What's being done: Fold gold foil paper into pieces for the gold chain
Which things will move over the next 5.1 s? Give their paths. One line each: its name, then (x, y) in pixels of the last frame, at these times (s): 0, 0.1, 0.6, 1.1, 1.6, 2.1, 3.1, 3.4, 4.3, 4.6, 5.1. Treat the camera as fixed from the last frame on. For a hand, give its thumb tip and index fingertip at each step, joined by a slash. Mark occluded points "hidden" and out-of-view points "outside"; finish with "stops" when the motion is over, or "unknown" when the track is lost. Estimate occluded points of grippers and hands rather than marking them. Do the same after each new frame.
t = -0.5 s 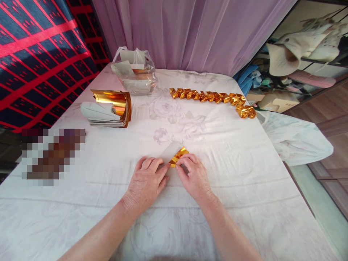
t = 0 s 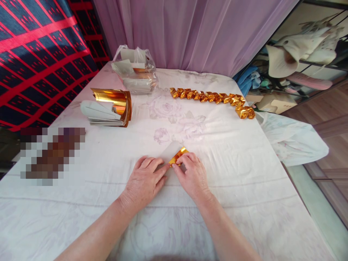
left hand: (164, 175)/(169, 166) (163, 175)/(169, 167) (162, 174)/(168, 168) (161, 173)/(167, 169) (162, 172)/(167, 170) (161, 172)/(165, 171) (168, 177)/(171, 166) (165, 176)/(169, 167) (163, 173)/(166, 168) (163, 172)/(168, 165) (166, 167)/(165, 161)
right hand: (175, 163)/(177, 165) (175, 163)/(177, 165) (173, 163)/(177, 165) (171, 163)/(177, 165) (170, 165)/(176, 165) (170, 165)/(175, 164) (179, 164)/(177, 164) (180, 164)/(176, 165) (191, 161)/(184, 158) (191, 160)/(181, 152) (186, 161)/(180, 158)

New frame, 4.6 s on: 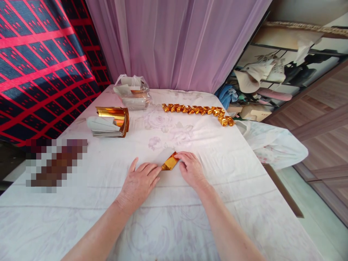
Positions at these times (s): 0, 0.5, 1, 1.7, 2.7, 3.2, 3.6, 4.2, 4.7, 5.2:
gold foil paper piece: (169, 160) (166, 163) (161, 169) stops
left hand: (157, 175)/(162, 169) (160, 171)/(159, 166) (155, 170)/(158, 168) (159, 178)/(162, 171) (161, 187)/(163, 175) stops
right hand: (183, 164)/(173, 157) (178, 165)/(172, 163) (168, 175)/(165, 178) (171, 174)/(168, 175) (173, 171)/(171, 173) stops

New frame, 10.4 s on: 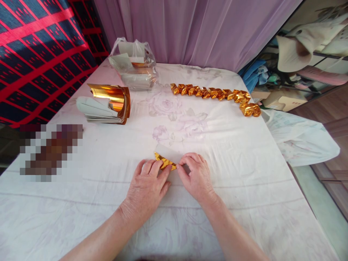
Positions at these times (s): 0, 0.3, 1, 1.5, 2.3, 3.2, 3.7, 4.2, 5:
left hand: (166, 179)/(170, 166) (165, 179)/(170, 166) (165, 179)/(170, 166) (163, 177)/(170, 166) (160, 176)/(165, 171) (159, 170)/(166, 170) (159, 170)/(165, 170) (159, 176)/(169, 172) (161, 177)/(169, 173)
right hand: (180, 165)/(179, 167) (181, 165)/(179, 163) (182, 165)/(176, 166) (177, 169)/(174, 170) (173, 169)/(174, 169) (170, 169)/(172, 168) (171, 170)/(173, 168) (173, 168)/(173, 167) (175, 164)/(174, 165)

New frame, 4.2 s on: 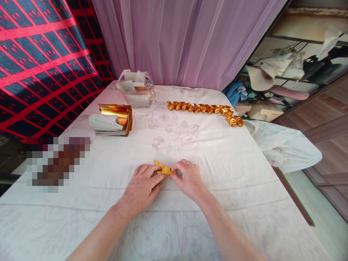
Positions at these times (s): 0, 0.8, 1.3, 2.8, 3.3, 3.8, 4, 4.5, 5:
left hand: (159, 182)/(168, 178) (161, 183)/(168, 179) (161, 183)/(169, 179) (154, 174)/(162, 168) (156, 171)/(161, 165) (159, 177)/(161, 166) (160, 176)/(161, 166) (161, 175)/(159, 170) (158, 172)/(159, 172)
right hand: (172, 175)/(172, 174) (174, 171)/(173, 172) (172, 167)/(173, 169) (173, 177)/(169, 173) (172, 177)/(169, 171) (170, 177)/(170, 172) (169, 177)/(170, 172) (169, 178)/(169, 173) (174, 174)/(171, 173)

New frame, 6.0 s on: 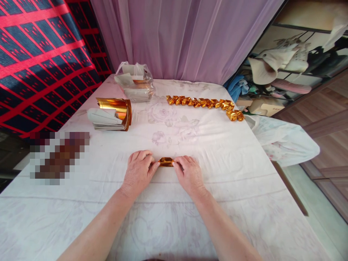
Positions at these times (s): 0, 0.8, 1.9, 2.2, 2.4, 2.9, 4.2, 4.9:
left hand: (158, 162)/(155, 165) (157, 161)/(153, 166) (155, 161)/(152, 167) (154, 162)/(155, 162) (155, 161)/(157, 163) (158, 163)/(158, 162) (156, 163)/(159, 159) (156, 163)/(159, 158)
right hand: (175, 161)/(173, 164) (175, 161)/(174, 163) (175, 161)/(172, 163) (176, 162)/(172, 162) (171, 163)/(172, 162) (167, 162)/(173, 162) (177, 164)/(177, 157) (177, 165)/(177, 157)

